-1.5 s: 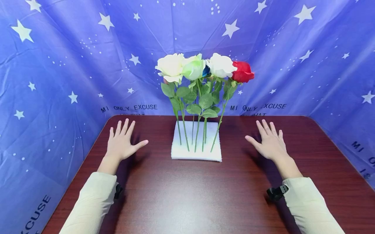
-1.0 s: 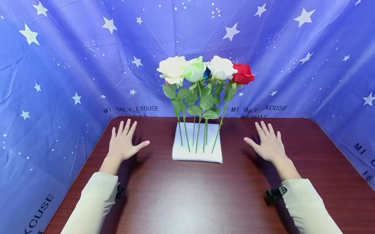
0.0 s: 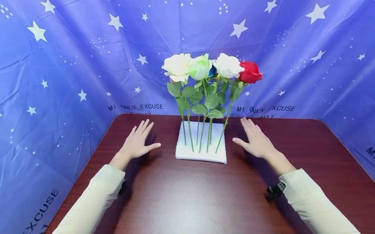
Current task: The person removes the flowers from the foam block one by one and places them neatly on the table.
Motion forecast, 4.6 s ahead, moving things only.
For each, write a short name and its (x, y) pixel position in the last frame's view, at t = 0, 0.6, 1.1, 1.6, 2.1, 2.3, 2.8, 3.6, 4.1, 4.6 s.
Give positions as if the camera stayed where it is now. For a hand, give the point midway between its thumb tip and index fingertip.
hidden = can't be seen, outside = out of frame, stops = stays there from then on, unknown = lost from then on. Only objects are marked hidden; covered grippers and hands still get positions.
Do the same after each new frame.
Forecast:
white foam block holding roses: (201, 143) (201, 143) (201, 143) (202, 143) (202, 143) (202, 143) (205, 144) (216, 147) (224, 147) (231, 146)
pink tulip: (181, 110) (181, 110) (181, 110) (181, 111) (181, 111) (181, 111) (185, 113) (196, 115) (206, 115) (214, 114)
cream rose: (186, 101) (186, 101) (186, 101) (186, 101) (185, 102) (186, 102) (190, 103) (203, 104) (214, 104) (224, 103)
left hand: (158, 133) (170, 137) (182, 140) unknown
right hand: (241, 129) (229, 138) (221, 144) (215, 146) (214, 148) (214, 148) (218, 149) (231, 153) (239, 154) (245, 153)

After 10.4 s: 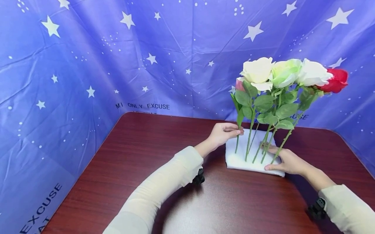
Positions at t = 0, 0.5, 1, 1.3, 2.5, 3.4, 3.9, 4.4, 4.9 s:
pink tulip: (240, 116) (239, 116) (237, 116) (233, 116) (224, 112) (194, 126) (176, 132) (159, 132) (149, 131)
left hand: (245, 131) (244, 128) (242, 128) (240, 127) (232, 120) (198, 136) (178, 141) (160, 139) (149, 137)

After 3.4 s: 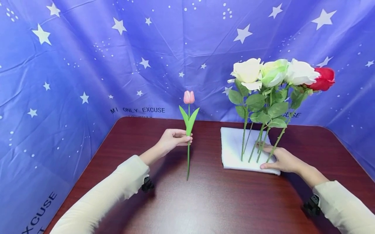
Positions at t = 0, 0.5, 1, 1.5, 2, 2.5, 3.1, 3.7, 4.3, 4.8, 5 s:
pink tulip: (189, 128) (171, 134) (155, 135) (144, 135) (139, 135) (138, 136) stops
left hand: (194, 137) (173, 143) (156, 142) (145, 140) (139, 141) (138, 141) (137, 141) (136, 140) (135, 134) (156, 127) (167, 126)

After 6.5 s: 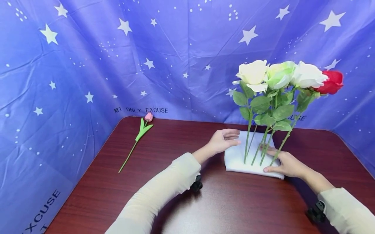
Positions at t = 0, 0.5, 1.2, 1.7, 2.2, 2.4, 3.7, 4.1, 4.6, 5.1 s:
cream rose: (251, 109) (251, 109) (251, 109) (251, 109) (250, 109) (249, 109) (243, 109) (233, 103) (224, 103) (215, 108)
left hand: (244, 137) (254, 141) (254, 143) (254, 143) (252, 143) (252, 143) (251, 141) (245, 135) (232, 135) (217, 138)

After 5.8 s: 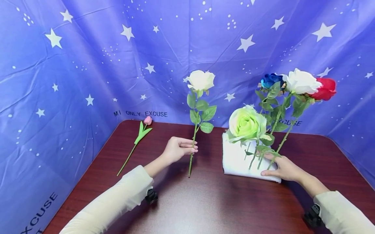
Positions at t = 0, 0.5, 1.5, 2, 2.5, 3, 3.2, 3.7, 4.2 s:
cream rose: (197, 117) (182, 119) (163, 136) (157, 141) (152, 143) (151, 144) (151, 143) (150, 143) (150, 148)
left hand: (198, 148) (182, 149) (161, 158) (155, 160) (150, 161) (148, 160) (147, 159) (145, 158) (147, 153)

